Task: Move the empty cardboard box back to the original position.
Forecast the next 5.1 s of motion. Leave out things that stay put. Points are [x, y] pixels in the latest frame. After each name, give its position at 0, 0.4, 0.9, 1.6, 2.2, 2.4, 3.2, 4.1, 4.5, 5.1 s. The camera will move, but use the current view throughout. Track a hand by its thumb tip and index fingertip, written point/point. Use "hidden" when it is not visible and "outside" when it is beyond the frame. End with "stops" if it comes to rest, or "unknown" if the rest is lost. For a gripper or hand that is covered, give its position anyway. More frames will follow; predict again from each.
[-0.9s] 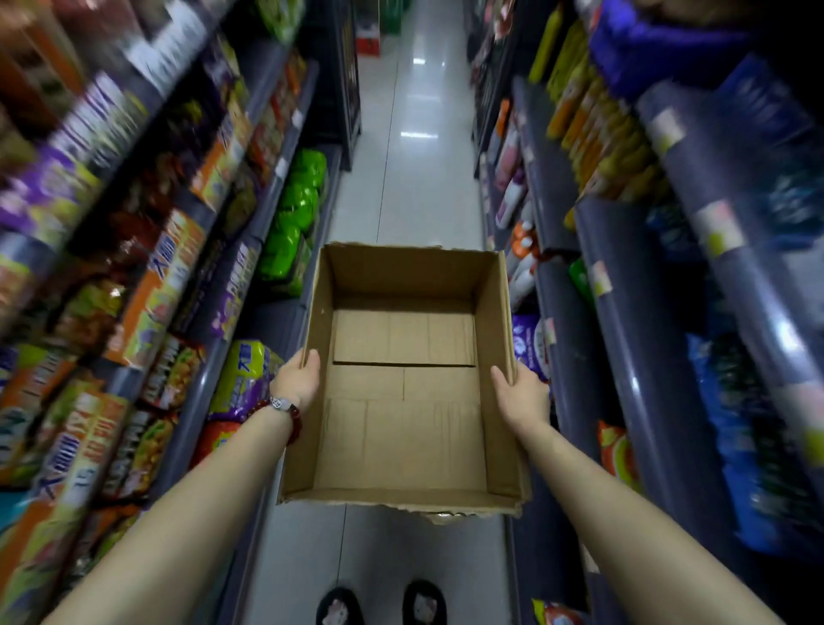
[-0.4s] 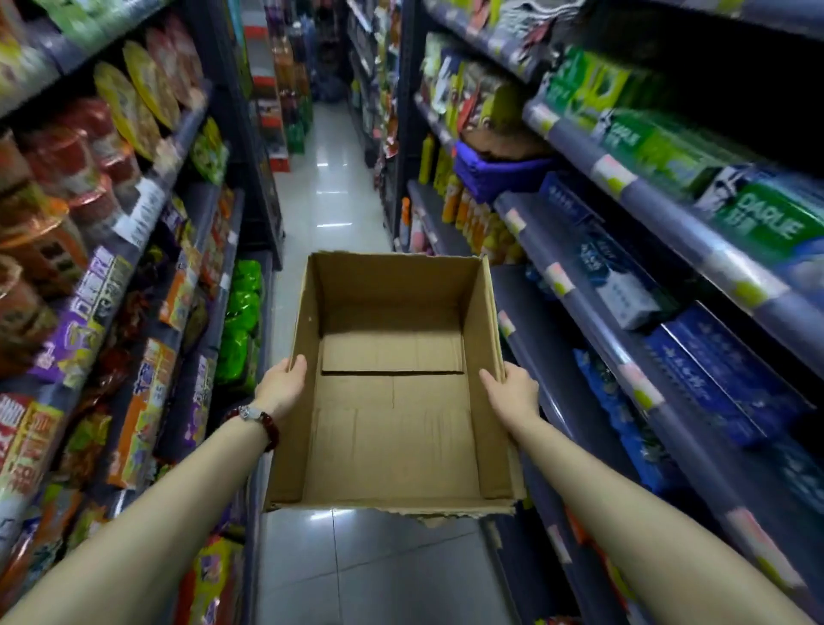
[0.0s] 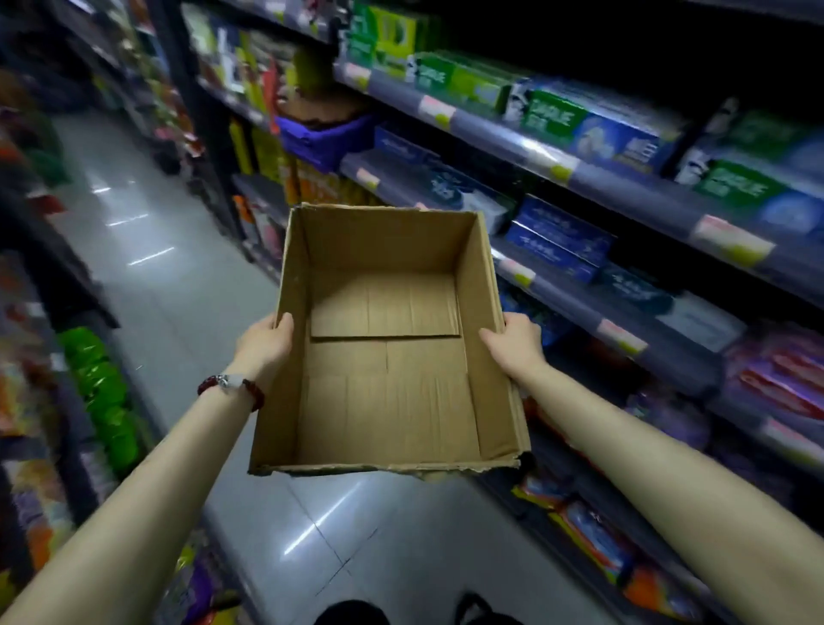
empty brown cardboard box: [386, 345] [508, 408] [667, 529] outside outside outside hidden hidden hidden hidden
left hand: [287, 312]/[287, 320] [416, 329]/[408, 331] [573, 406]/[555, 394] outside outside outside unknown
right hand: [483, 328]/[483, 331] [638, 425]/[634, 432] outside outside unknown

